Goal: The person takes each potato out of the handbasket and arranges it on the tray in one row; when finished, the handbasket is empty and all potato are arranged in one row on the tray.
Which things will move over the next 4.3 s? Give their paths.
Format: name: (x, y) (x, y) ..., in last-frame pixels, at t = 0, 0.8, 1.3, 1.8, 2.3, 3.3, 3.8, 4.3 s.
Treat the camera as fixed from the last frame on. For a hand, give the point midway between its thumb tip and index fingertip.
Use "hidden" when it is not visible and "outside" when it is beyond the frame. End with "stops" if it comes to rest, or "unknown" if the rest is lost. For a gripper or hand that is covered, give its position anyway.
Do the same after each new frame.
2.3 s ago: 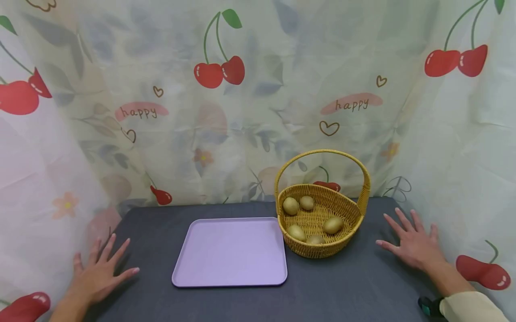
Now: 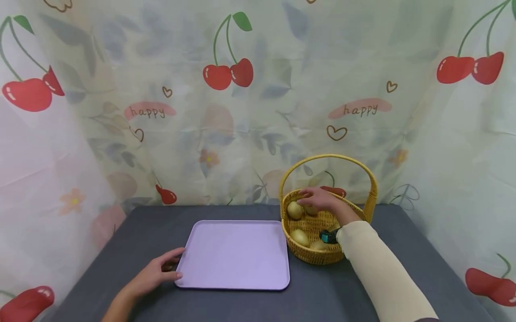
yellow-brown potato: (295, 210) (294, 216) (301, 205) (299, 217) (268, 231) (210, 256) (196, 256) (196, 257)
right hand: (296, 196) (292, 215) (297, 204) (295, 216) (264, 230) (210, 250) (199, 250) (198, 253)

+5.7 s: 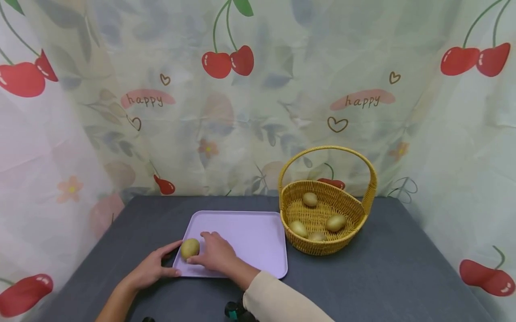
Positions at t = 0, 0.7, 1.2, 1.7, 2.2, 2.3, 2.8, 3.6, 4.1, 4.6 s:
yellow-brown potato: (298, 230) (298, 230) (298, 230) (298, 230) (298, 230) (298, 230) (299, 229) (293, 217) (266, 238) (236, 249)
right hand: (198, 244) (244, 231) (282, 202) (294, 206) (291, 224) (292, 225) (294, 227) (289, 211) (261, 231) (235, 242)

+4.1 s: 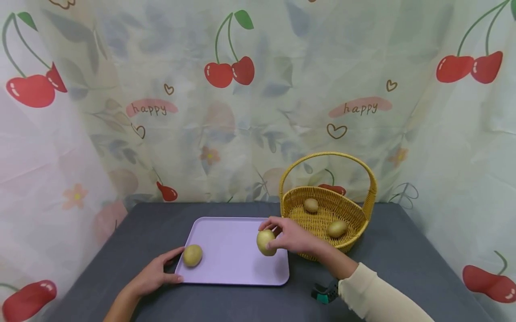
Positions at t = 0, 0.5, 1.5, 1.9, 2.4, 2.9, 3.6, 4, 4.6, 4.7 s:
yellow-brown potato: (267, 242) (238, 254) (214, 253) stops
right hand: (263, 236) (237, 247) (214, 248) (211, 251) (213, 250) (229, 244) (284, 213) (298, 197) (301, 200) (301, 202)

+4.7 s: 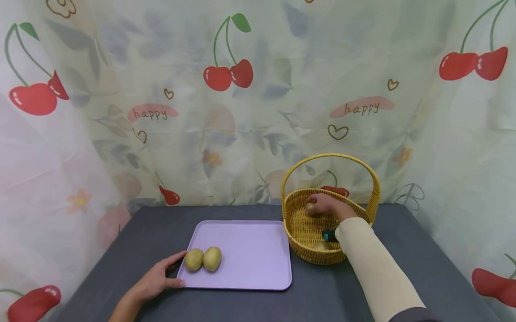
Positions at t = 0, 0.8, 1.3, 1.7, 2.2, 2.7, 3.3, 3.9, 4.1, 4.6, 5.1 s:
small brown potato: (313, 208) (312, 209) (304, 223) (285, 241) (261, 258) (244, 258) (229, 259) stops
right hand: (304, 204) (305, 208) (297, 220) (279, 238) (258, 255) (242, 254) (228, 255) (234, 256) (240, 256) (273, 242) (306, 214)

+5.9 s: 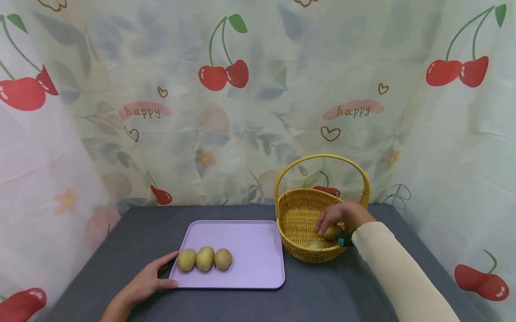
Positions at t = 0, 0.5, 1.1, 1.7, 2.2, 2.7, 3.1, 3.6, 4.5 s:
yellow-brown potato: (331, 231) (328, 230) (322, 220) (301, 223) (275, 236) (255, 253) (246, 254) (243, 258) (240, 259)
right hand: (316, 229) (319, 231) (314, 221) (292, 222) (267, 234) (247, 250) (239, 250) (241, 254) (245, 248)

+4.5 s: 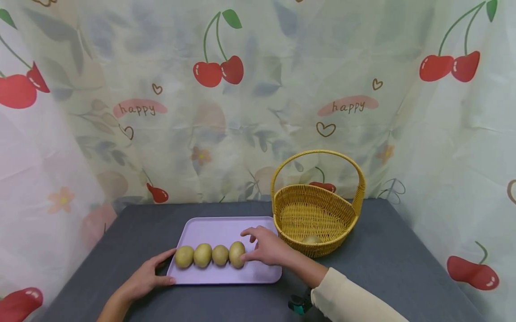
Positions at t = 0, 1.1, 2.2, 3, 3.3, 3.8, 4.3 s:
yellow-brown potato: (312, 240) (312, 240) (309, 234) (283, 228) (267, 235) (257, 245) (253, 253)
right hand: (242, 244) (289, 223) (298, 232) (274, 226) (260, 233) (250, 242) (247, 249)

